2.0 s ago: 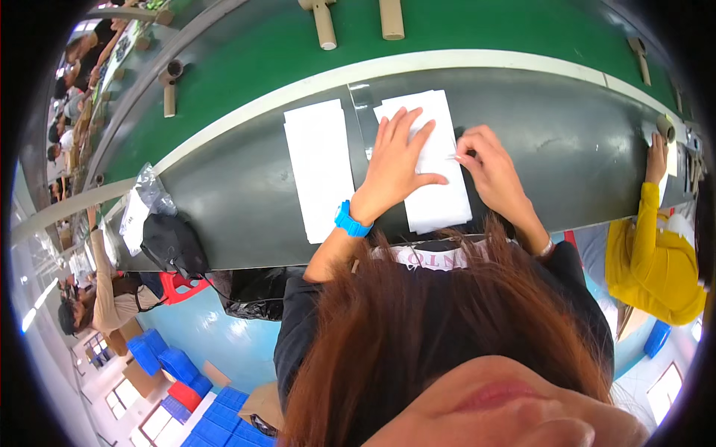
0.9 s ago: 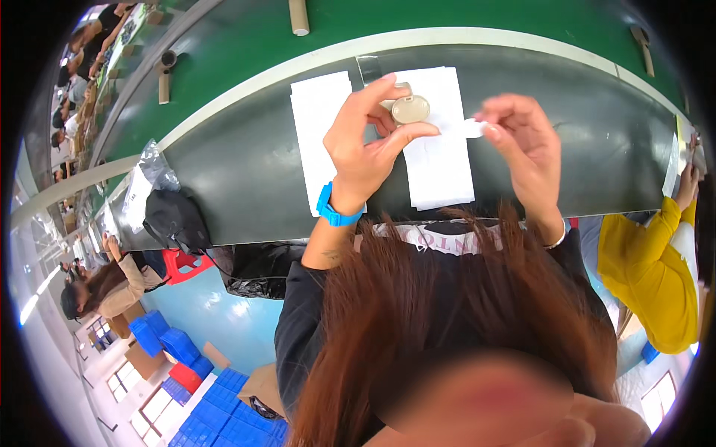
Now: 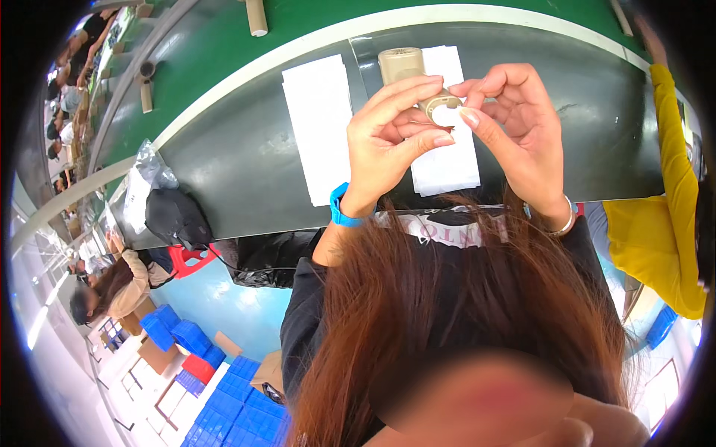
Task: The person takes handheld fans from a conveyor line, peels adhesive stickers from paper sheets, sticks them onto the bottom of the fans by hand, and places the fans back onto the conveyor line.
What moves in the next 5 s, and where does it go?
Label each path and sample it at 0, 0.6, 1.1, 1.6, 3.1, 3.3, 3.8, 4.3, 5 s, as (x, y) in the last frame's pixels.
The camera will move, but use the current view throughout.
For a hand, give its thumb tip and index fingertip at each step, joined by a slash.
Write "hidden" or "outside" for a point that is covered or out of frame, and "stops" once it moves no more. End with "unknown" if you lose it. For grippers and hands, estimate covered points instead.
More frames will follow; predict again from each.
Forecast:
small white sticker: hidden hidden hidden hidden hidden hidden hidden (506, 56) (550, 45)
left hand: (446, 134)/(438, 84) (442, 129)/(436, 83) (444, 131)/(438, 86) (448, 128)/(447, 94) (424, 132)/(414, 76) (438, 134)/(419, 69) (435, 131)/(412, 68) (429, 86)/(418, 54) outside
right hand: (467, 114)/(480, 85) (464, 110)/(479, 85) (464, 114)/(478, 81) (476, 115)/(491, 72) (454, 7)/outside (448, 94)/(443, 86) (425, 106)/(427, 100) (520, 56)/(522, 55) (560, 55)/(562, 53)

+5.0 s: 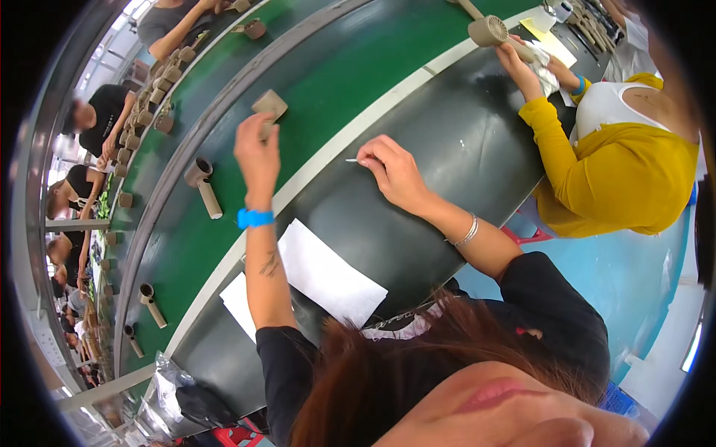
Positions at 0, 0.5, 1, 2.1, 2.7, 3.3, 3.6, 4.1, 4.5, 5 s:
beige handheld fan: (267, 115) (282, 282) (296, 309) (299, 299) (298, 278) (303, 264) (301, 263) (283, 255) (272, 248) (224, 171)
small white sticker: (352, 160) (349, 218) (347, 280) (353, 269) (349, 259) (356, 249) (354, 250) (329, 244) (318, 244) (268, 164)
left hand: (279, 129)/(268, 118) (310, 272)/(288, 265) (356, 290)/(331, 266) (354, 279)/(337, 256) (353, 270)/(336, 247) (357, 259)/(343, 240) (355, 257)/(341, 238) (328, 257)/(313, 237) (309, 264)/(300, 235) (273, 167)/(264, 160)
right hand: (366, 158)/(364, 156) (358, 212)/(351, 198) (354, 277)/(350, 246) (361, 264)/(360, 236) (357, 255)/(356, 227) (366, 241)/(355, 209) (366, 238)/(346, 213) (344, 234)/(333, 215) (327, 252)/(310, 223) (341, 221)/(331, 203)

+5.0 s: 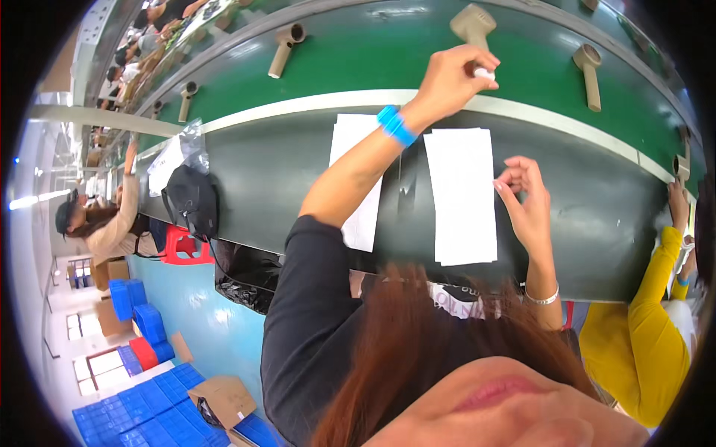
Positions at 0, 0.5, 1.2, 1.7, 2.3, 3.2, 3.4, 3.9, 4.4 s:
beige handheld fan: (477, 39) (308, 54) stops
beige handheld fan: (590, 76) (590, 76) (590, 76) (556, 60) (468, 186) (459, 212) (459, 210) (465, 209) (472, 199)
small white sticker: (484, 75) (446, 55) (446, 55) (446, 55) (446, 55) hidden hidden hidden hidden
small white sticker: hidden hidden hidden (569, 61) (528, 133) (471, 232) (471, 232) (475, 232) (478, 225)
left hand: (490, 82)/(488, 69) (449, 90)/(454, 83) (442, 183)/(449, 163) (442, 188)/(449, 168) (474, 199)/(484, 165) (463, 241)/(473, 205) (464, 241)/(474, 206) (466, 240)/(478, 206) (465, 234)/(479, 200)
right hand: (496, 185)/(505, 164) (490, 171)/(488, 161) (469, 187)/(472, 185) (549, 82)/(565, 64) (480, 195)/(528, 158) (487, 234)/(520, 204) (489, 234)/(520, 205) (490, 233)/(523, 206) (494, 224)/(524, 199)

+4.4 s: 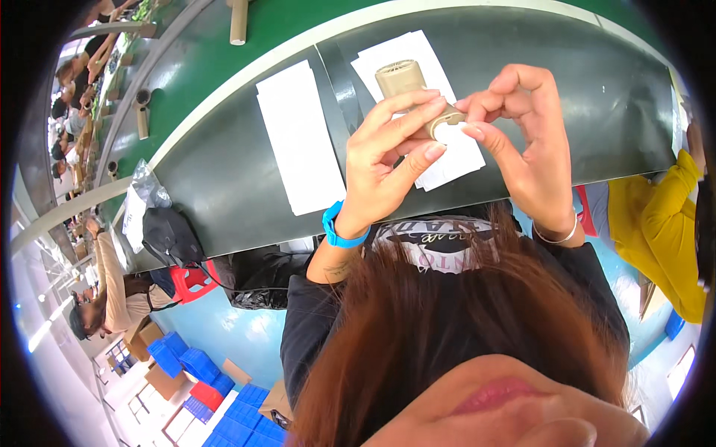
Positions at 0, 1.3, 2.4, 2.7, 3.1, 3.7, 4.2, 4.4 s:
beige handheld fan: (417, 97) (420, 71) (368, 24) hidden hidden hidden outside outside
small white sticker: (449, 132) (448, 97) (390, 57) hidden hidden hidden outside outside
left hand: (439, 148)/(438, 104) (445, 122)/(447, 91) (407, 66)/(390, 41) outside (372, 19)/outside (389, 66)/(381, 50) outside outside
right hand: (468, 124)/(492, 83) (468, 107)/(488, 64) (458, 74)/(476, 36) (451, 86)/(448, 62) (440, 95)/(436, 87) (406, 90)/(408, 84) (436, 90)/(438, 88) (437, 94)/(439, 92)

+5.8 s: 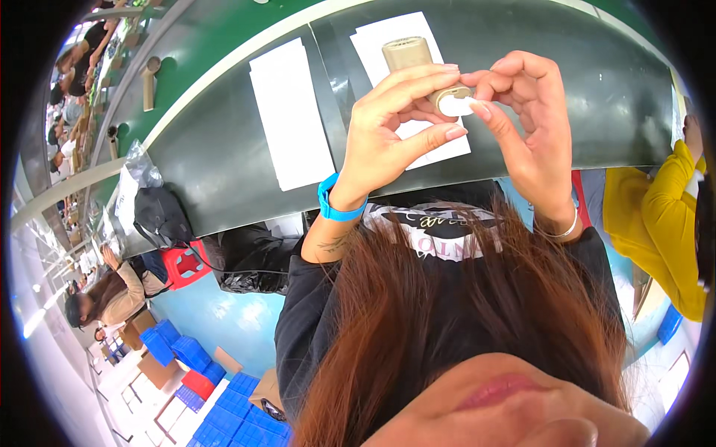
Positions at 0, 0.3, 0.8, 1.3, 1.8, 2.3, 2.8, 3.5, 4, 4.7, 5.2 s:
beige handheld fan: (424, 74) (428, 64) (433, 64) (442, 56) (440, 49) (445, 45) (444, 46) (454, 46) (432, 36) hidden hidden
small white sticker: (455, 106) (460, 98) (464, 99) (474, 93) (471, 88) (475, 83) (475, 86) (484, 86) (473, 85) hidden hidden
left hand: (457, 130)/(455, 76) (460, 123)/(459, 71) (461, 119)/(462, 72) (466, 118)/(467, 68) (469, 114)/(471, 64) (471, 108)/(471, 63) (469, 109)/(472, 62) (476, 96)/(480, 66) (470, 94)/(469, 66) outside (416, 58)/(423, 36)
right hand: (477, 104)/(495, 63) (482, 97)/(498, 61) (484, 99)/(501, 62) (492, 92)/(511, 57) (492, 89)/(510, 54) (493, 86)/(512, 51) (494, 88)/(512, 49) (502, 87)/(518, 49) (505, 84)/(510, 41) (479, 210)/(479, 128) (457, 79)/(454, 68)

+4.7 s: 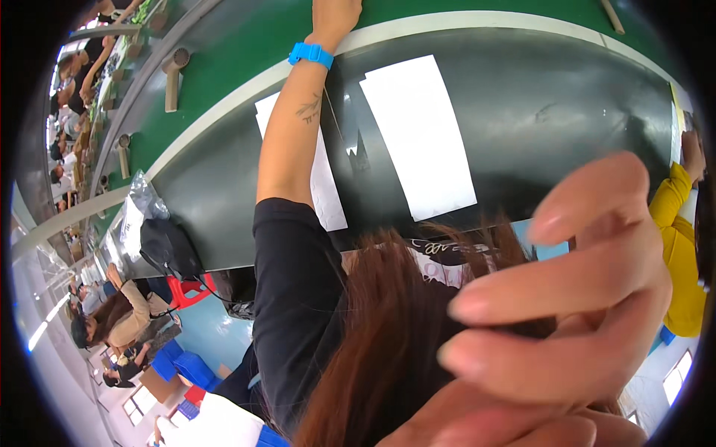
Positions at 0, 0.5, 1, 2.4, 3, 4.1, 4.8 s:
beige handheld fan: hidden hidden hidden (393, 110) (417, 134) (424, 131) (423, 132)
small white sticker: hidden hidden hidden (483, 120) (444, 178) (456, 177) (453, 178)
left hand: outside (424, 116)/(432, 94) (422, 129)/(428, 104) (386, 133)/(394, 105) (441, 191)/(442, 142) (442, 184)/(449, 139) (445, 183)/(452, 143)
right hand: (466, 374)/(475, 356) (463, 137)/(461, 126) (455, 134)/(455, 128) (501, 117)/(502, 111) (465, 174)/(490, 146) (476, 170)/(499, 144) (473, 171)/(496, 142)

